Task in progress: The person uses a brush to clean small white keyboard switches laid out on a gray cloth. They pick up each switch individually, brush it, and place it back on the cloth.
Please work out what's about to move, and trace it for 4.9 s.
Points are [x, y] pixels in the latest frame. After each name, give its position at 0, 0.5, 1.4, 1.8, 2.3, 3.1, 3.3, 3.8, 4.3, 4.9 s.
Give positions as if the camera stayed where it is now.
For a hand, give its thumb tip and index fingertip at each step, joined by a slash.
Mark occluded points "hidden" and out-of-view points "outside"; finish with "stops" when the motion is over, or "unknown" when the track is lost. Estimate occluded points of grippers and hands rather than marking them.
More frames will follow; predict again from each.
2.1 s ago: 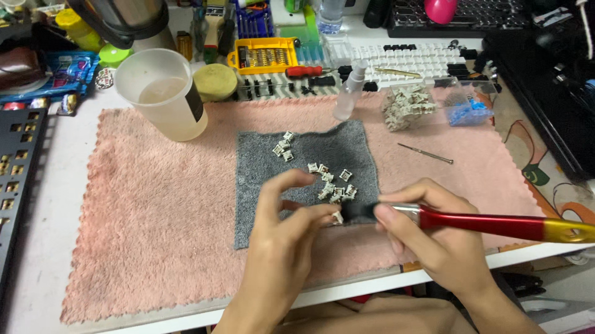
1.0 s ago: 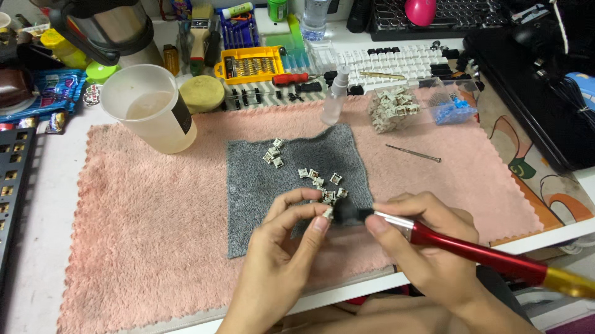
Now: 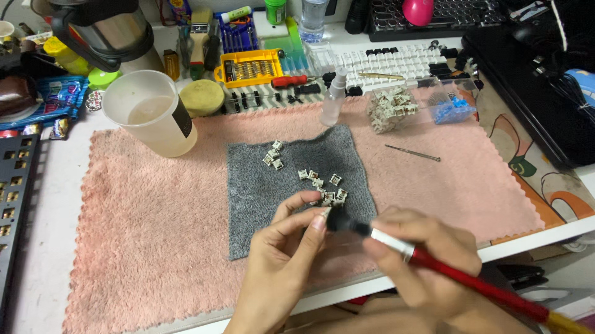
red-handled brush: [453, 273] [467, 259] [445, 166] [422, 122] [464, 170] [443, 201] [443, 217] [426, 241] [431, 231] [434, 230]
white keyboard switch: [325, 213] [325, 215] [408, 115] hidden hidden hidden hidden hidden hidden hidden
white keyboard switch: [277, 164] [277, 164] [277, 164] [277, 164] [277, 164] [309, 181] [323, 205] [328, 214] [330, 218] [330, 219]
left hand: [324, 225]/[336, 217] [322, 222]/[331, 215] [312, 200]/[317, 184] [276, 185]/[266, 162] [278, 179]/[274, 171] [306, 190]/[310, 179] [316, 212]/[327, 201] [320, 217]/[325, 220] [323, 222]/[332, 221] [326, 221]/[333, 219]
right hand: [372, 243]/[378, 228] [371, 217]/[377, 205] [434, 127]/[412, 105] [407, 84]/[392, 70] [426, 133]/[418, 115] [379, 189]/[378, 174] [377, 207]/[375, 186] [350, 227]/[349, 203] [355, 219]/[352, 200] [358, 225]/[354, 201]

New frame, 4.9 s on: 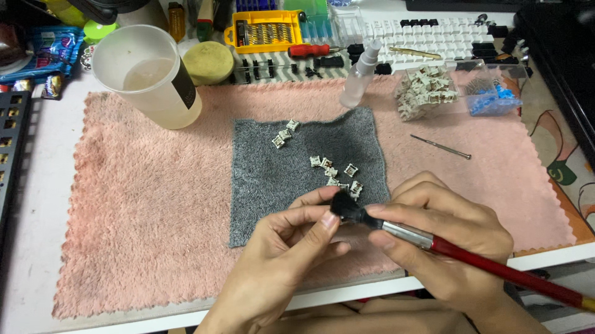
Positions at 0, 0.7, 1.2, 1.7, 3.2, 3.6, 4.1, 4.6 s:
red-handled brush: [465, 257] [469, 250] [467, 253] [464, 245] [465, 224] [455, 247] [469, 235] [469, 237]
white keyboard switch: [338, 217] [340, 220] [337, 214] [343, 211] [332, 207] [329, 201] [333, 217] [335, 215]
left hand: [335, 224]/[343, 222] [336, 227]/[348, 224] [332, 217]/[343, 218] [336, 219]/[347, 219] [326, 221]/[334, 201] [320, 217]/[322, 199] [332, 232]/[331, 216] [331, 228]/[336, 204]
right hand: [372, 236]/[371, 208] [372, 232]/[367, 203] [373, 231]/[369, 202] [374, 226]/[370, 200] [381, 211]/[373, 194] [371, 238]/[362, 215] [386, 225]/[377, 207] [384, 227]/[376, 210]

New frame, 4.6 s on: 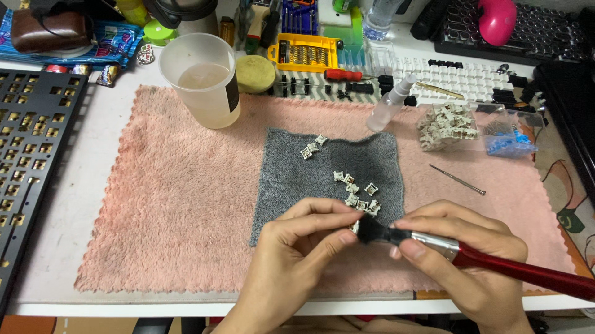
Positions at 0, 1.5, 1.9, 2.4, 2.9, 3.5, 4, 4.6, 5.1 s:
red-handled brush: [485, 262] [474, 256] [481, 250] [495, 263] [442, 275] [505, 174] [521, 221] [476, 275] [448, 279]
white keyboard switch: [356, 226] [350, 218] [354, 221] [355, 225] [372, 229] hidden hidden hidden hidden
white keyboard switch: [306, 153] [306, 153] [306, 153] [306, 153] [306, 153] [306, 153] [307, 153] [332, 212] [336, 231]
left hand: [355, 237]/[361, 215] [341, 227]/[346, 187] [351, 228]/[354, 194] [350, 233]/[357, 216] [362, 245]/[358, 216] [319, 183]/[316, 161] [313, 163]/[302, 145] [330, 224]/[338, 196] [330, 237]/[340, 221]
right hand: [404, 243]/[398, 227] [385, 234]/[380, 224] [398, 236]/[388, 222] [405, 246]/[403, 223] [383, 241]/[378, 214] [494, 121]/[493, 103] [477, 160]/[488, 139] [389, 237]/[385, 217] [367, 254]/[366, 234]

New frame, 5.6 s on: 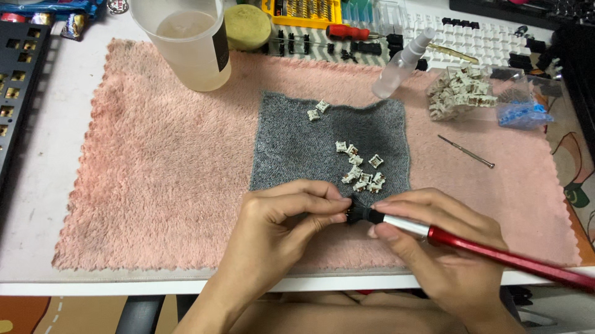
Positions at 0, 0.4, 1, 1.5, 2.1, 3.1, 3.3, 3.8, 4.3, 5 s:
red-handled brush: [474, 249] [475, 247] [483, 265] [466, 263] [470, 263] [490, 257] [497, 250] [495, 254] [498, 269] [496, 259]
white keyboard switch: [348, 213] [347, 210] [349, 201] [351, 201] [349, 197] [352, 198] [356, 202] [353, 217] [352, 217] [355, 212]
left hand: [342, 216]/[350, 209] [342, 215]/[348, 207] [347, 216]/[332, 161] [351, 215]/[318, 145] [350, 210]/[320, 145] [347, 212]/[327, 151] [351, 216]/[328, 149] [348, 226]/[337, 150] [350, 229]/[320, 139] [351, 228]/[302, 126]
right hand: [381, 226]/[379, 209] [376, 227]/[376, 211] [392, 218]/[396, 199] [388, 217]/[388, 197] [385, 218]/[385, 200] [398, 208]/[400, 192] [397, 211]/[394, 197] [393, 231]/[389, 211] [391, 243]/[390, 220] [398, 229]/[394, 211]

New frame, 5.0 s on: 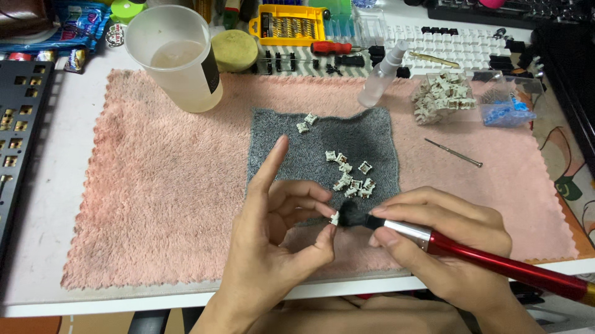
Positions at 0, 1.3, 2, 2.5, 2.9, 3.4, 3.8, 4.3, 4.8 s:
red-handled brush: [470, 254] [474, 251] [479, 266] [480, 266] [471, 257] [479, 249] [503, 247] [466, 226] [501, 126]
white keyboard switch: [335, 218] [338, 221] [342, 219] [337, 216] [335, 213] [336, 206] [332, 203] [415, 167] hidden
left hand: [335, 233]/[283, 141] [336, 231]/[315, 166] [350, 234]/[343, 210] [344, 229]/[338, 210] [339, 226]/[333, 209] [334, 219]/[339, 198] [334, 218]/[328, 192] [374, 207]/[348, 147] [308, 140]/[303, 116]
right hand: [379, 232]/[375, 215] [374, 225]/[371, 211] [383, 238]/[381, 221] [383, 237]/[384, 219] [378, 231]/[374, 211] [382, 225]/[373, 211] [409, 205]/[391, 198] [434, 181]/[422, 159] [484, 86]/[479, 61]

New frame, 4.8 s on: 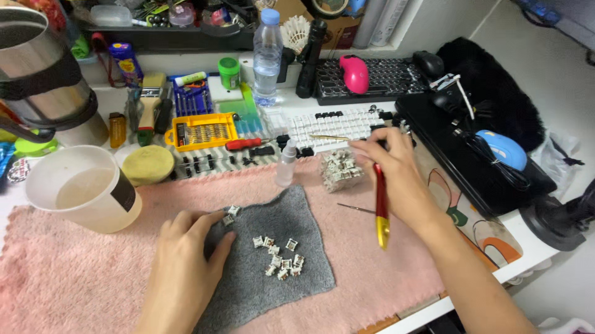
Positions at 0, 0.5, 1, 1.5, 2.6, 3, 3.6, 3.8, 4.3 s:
red-handled brush: [381, 190] [390, 268] [351, 301] [352, 302] [353, 319] [352, 321] [348, 320] outside [348, 318]
white keyboard switch: [228, 219] [237, 244] [258, 278] [260, 291] [266, 297] hidden hidden hidden [257, 308]
left hand: [230, 235]/[222, 214] [238, 256]/[235, 240] [249, 293]/[257, 277] [257, 307]/[263, 278] [258, 314]/[269, 303] [261, 320]/[273, 312] [255, 316]/[266, 306] [255, 319]/[267, 309] [258, 319]/[265, 305]
right hand: [360, 162]/[350, 145] [341, 249]/[344, 229] [289, 296]/[284, 277] [287, 297]/[286, 280] [287, 326]/[286, 298] outside/[279, 312] [280, 326]/[272, 307] outside/[265, 308] [274, 319]/[272, 296]

